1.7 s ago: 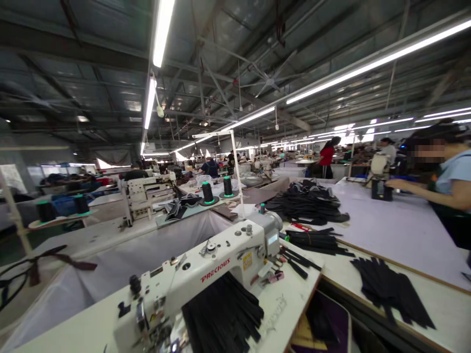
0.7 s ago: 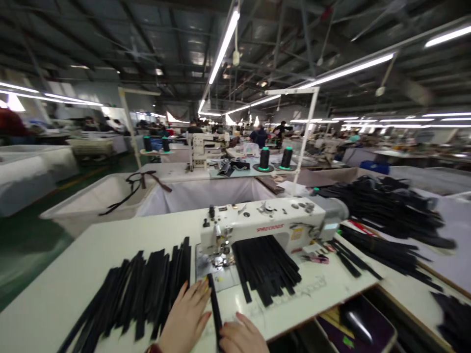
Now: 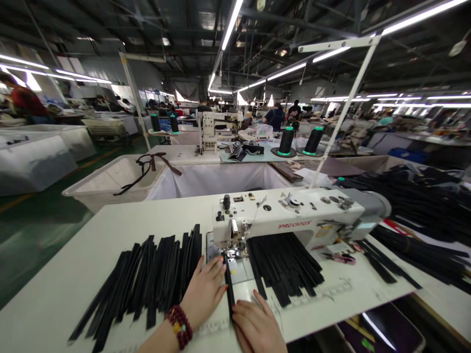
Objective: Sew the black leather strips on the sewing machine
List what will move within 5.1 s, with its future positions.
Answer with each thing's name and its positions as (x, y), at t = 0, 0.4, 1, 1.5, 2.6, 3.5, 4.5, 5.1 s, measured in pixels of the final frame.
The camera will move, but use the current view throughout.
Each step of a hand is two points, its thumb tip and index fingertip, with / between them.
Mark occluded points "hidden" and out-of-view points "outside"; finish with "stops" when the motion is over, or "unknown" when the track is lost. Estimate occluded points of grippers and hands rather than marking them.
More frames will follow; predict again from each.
black leather strip: (230, 289) (231, 291) (231, 286) (228, 270) hidden (233, 305) (229, 284) (230, 293)
left hand: (224, 283)/(228, 268) (224, 283)/(229, 269) (223, 281)/(228, 267) (221, 272)/(226, 259) (219, 249)/(224, 249) (217, 300)/(230, 285) (218, 279)/(225, 265) (222, 283)/(228, 270)
right hand: (240, 321)/(232, 319) (243, 329)/(234, 323) (235, 323)/(232, 312) (232, 293)/(228, 286) (270, 296)/(269, 288) (249, 344)/(240, 341) (238, 317)/(231, 312) (233, 339)/(231, 323)

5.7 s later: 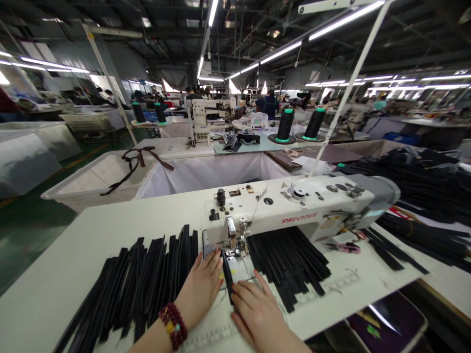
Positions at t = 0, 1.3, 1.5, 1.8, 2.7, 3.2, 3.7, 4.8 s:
black leather strip: (227, 277) (209, 248) (207, 244) (208, 299) (231, 306) (230, 295) (230, 286) (229, 282)
right hand: (230, 310)/(228, 299) (228, 272)/(224, 270) (229, 272)/(224, 270) (205, 350)/(191, 351) (235, 315)/(226, 311) (231, 296)/(222, 288) (236, 292)/(224, 282) (238, 327)/(230, 305)

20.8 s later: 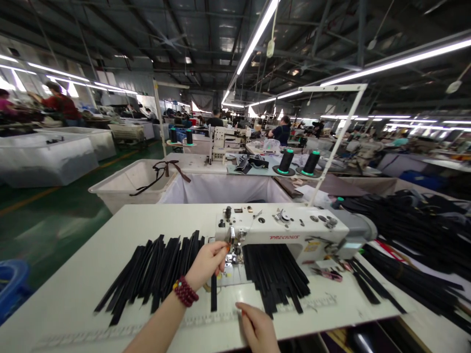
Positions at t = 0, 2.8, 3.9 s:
left hand: (232, 249)/(232, 255) (222, 267)/(221, 272) (228, 259)/(225, 263)

